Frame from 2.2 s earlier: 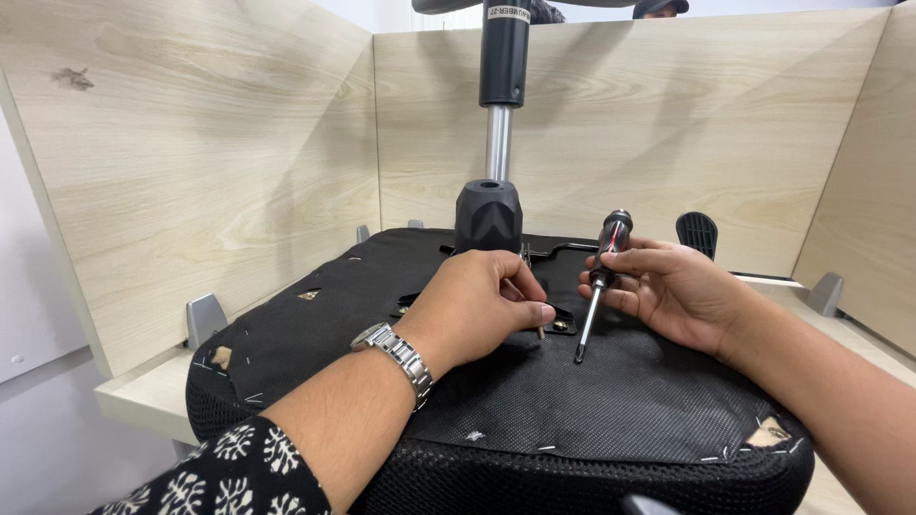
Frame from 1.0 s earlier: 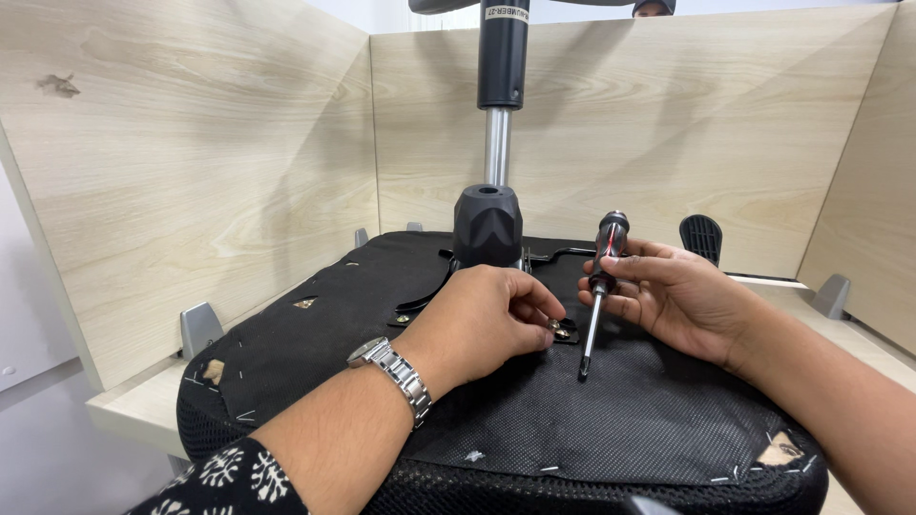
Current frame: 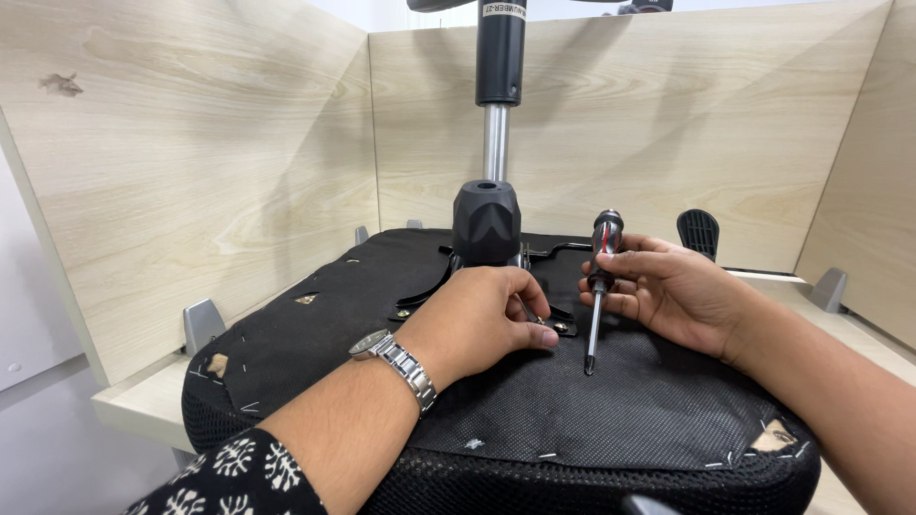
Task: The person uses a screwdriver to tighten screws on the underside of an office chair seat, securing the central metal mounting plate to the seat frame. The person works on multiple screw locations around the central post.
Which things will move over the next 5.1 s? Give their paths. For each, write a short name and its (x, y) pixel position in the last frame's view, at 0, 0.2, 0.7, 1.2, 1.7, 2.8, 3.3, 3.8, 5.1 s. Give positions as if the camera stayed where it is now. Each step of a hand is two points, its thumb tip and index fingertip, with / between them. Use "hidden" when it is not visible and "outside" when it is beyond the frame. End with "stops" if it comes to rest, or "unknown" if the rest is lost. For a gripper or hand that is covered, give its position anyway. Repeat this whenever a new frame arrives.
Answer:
red and black screwdriver: (600, 280) (599, 281) (613, 255) (644, 221) (634, 218) (601, 207) (595, 209) (580, 210) (574, 213)
brass screw: (542, 322) hidden hidden hidden hidden hidden hidden hidden (504, 348)
left hand: (556, 349)/(538, 323) (556, 346)/(537, 332) (533, 334)/(528, 328) (530, 336)/(525, 336) (553, 337)/(547, 330) (560, 330)/(558, 326) (554, 331)/(558, 322) (558, 336)/(556, 326) (576, 268)/(591, 267)
right hand: (604, 256)/(596, 249) (601, 257)/(596, 252) (624, 236)/(623, 227) (647, 211)/(683, 169) (638, 212)/(668, 156) (596, 202)/(624, 136) (569, 211)/(578, 187) (589, 205)/(578, 182) (587, 210)/(576, 191)

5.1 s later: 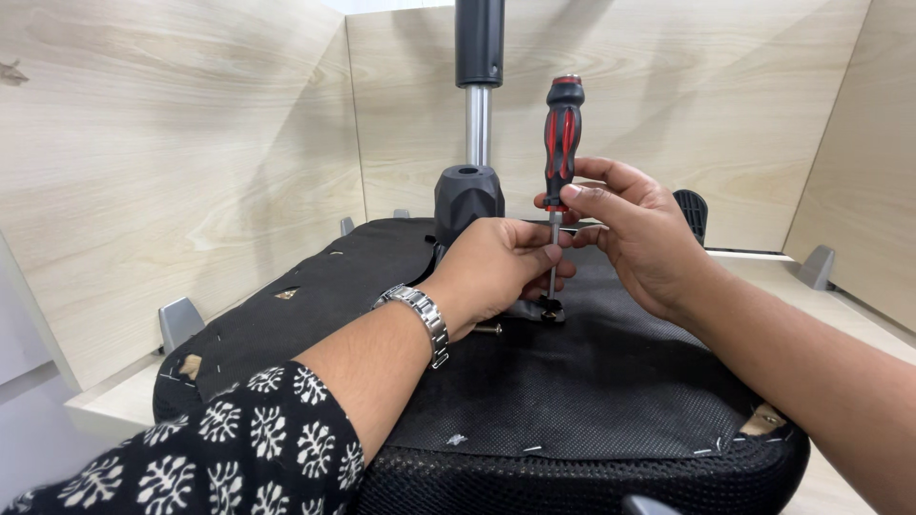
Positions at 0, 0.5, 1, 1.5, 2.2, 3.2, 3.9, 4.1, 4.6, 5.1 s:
left hand: (561, 247)/(576, 246) (574, 250)/(570, 254) (582, 258)/(548, 260) (570, 248)/(568, 258) (583, 258)/(546, 259) (571, 244)/(565, 256) (579, 254)/(560, 261) (564, 235)/(566, 249) (569, 240)/(563, 246) (576, 247)/(551, 250)
right hand: (571, 187)/(559, 171) (558, 195)/(556, 173) (563, 193)/(560, 177) (565, 192)/(559, 179) (559, 198)/(558, 187) (561, 192)/(552, 186) (563, 201)/(561, 177) (563, 199)/(559, 175) (557, 198)/(552, 188) (560, 201)/(558, 180)

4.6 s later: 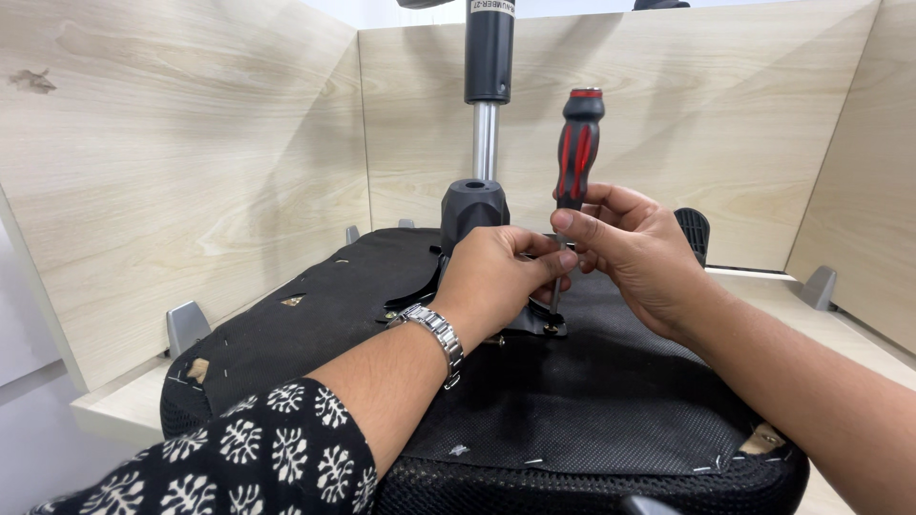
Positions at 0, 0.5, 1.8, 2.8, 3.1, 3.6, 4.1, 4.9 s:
left hand: (575, 258)/(568, 263) (581, 265)/(557, 267) (583, 270)/(561, 274) (580, 270)/(560, 277) (580, 304)/(549, 283) (555, 303)/(550, 301) (559, 323)/(550, 314) (556, 310)/(544, 310)

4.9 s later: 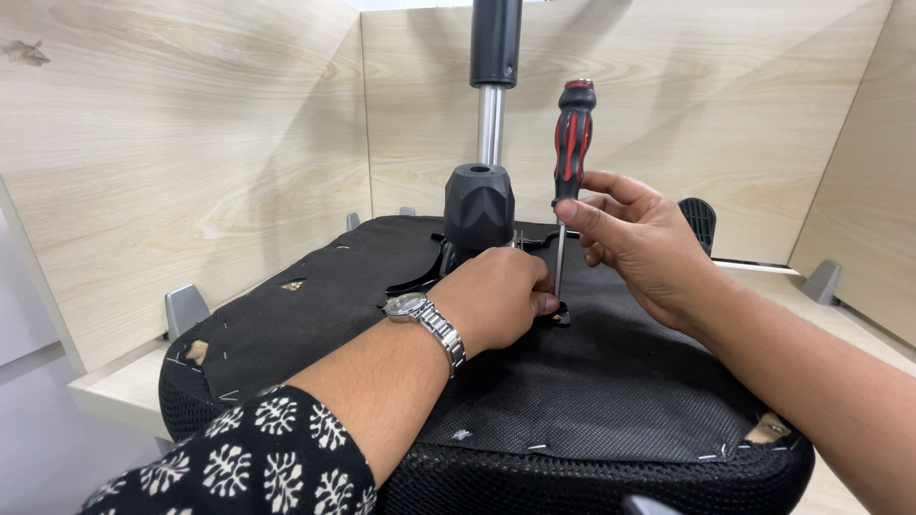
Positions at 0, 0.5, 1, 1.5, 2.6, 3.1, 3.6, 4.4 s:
left hand: (558, 301)/(545, 301) (564, 321)/(542, 308) (561, 308)/(548, 300) (563, 319)/(547, 308) (559, 316)/(540, 308) (559, 308)/(550, 302) (568, 316)/(536, 314) (565, 318)/(545, 308)
right hand: (567, 210)/(566, 185) (573, 200)/(564, 189) (565, 214)/(563, 189) (575, 201)/(562, 195) (574, 206)/(572, 177) (577, 206)/(567, 175) (575, 200)/(568, 175) (581, 198)/(585, 160)

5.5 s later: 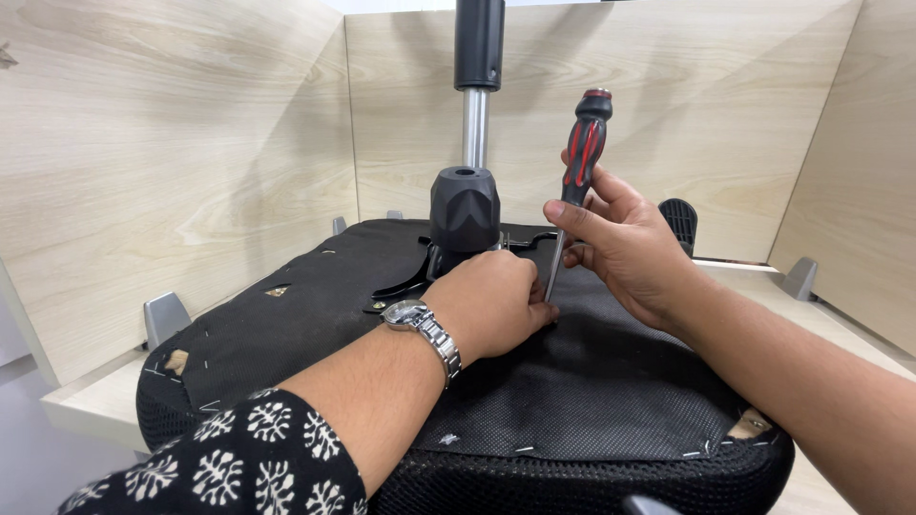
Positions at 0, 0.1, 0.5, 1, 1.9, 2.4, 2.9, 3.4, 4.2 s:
red and black screwdriver: (571, 197) (571, 198) (570, 198) (543, 197) (577, 195) (577, 195) (583, 196) (580, 213) (555, 268)
right hand: (555, 209)/(561, 161) (554, 209)/(560, 159) (559, 207)/(577, 170) (553, 210)/(558, 189) (561, 203)/(565, 183) (564, 202)/(570, 184) (568, 196)/(575, 184) (561, 205)/(567, 206) (542, 269)/(552, 251)

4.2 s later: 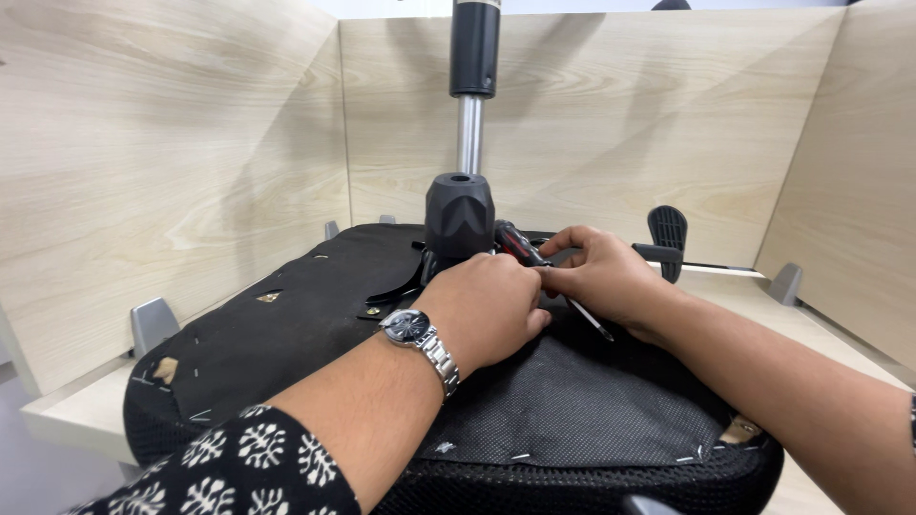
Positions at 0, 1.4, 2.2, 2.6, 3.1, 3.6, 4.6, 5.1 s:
left hand: (544, 319)/(520, 314) (535, 322)/(510, 316) (534, 322)/(509, 313) (536, 319)/(509, 325) (519, 303)/(507, 313) (496, 306)/(500, 310) (518, 318)/(510, 313) (521, 305)/(513, 311)
right hand: (534, 274)/(544, 255) (537, 268)/(526, 264) (537, 279)/(523, 274) (541, 294)/(516, 285) (562, 295)/(522, 275) (535, 329)/(504, 279) (538, 332)/(534, 316) (537, 329)/(538, 316)

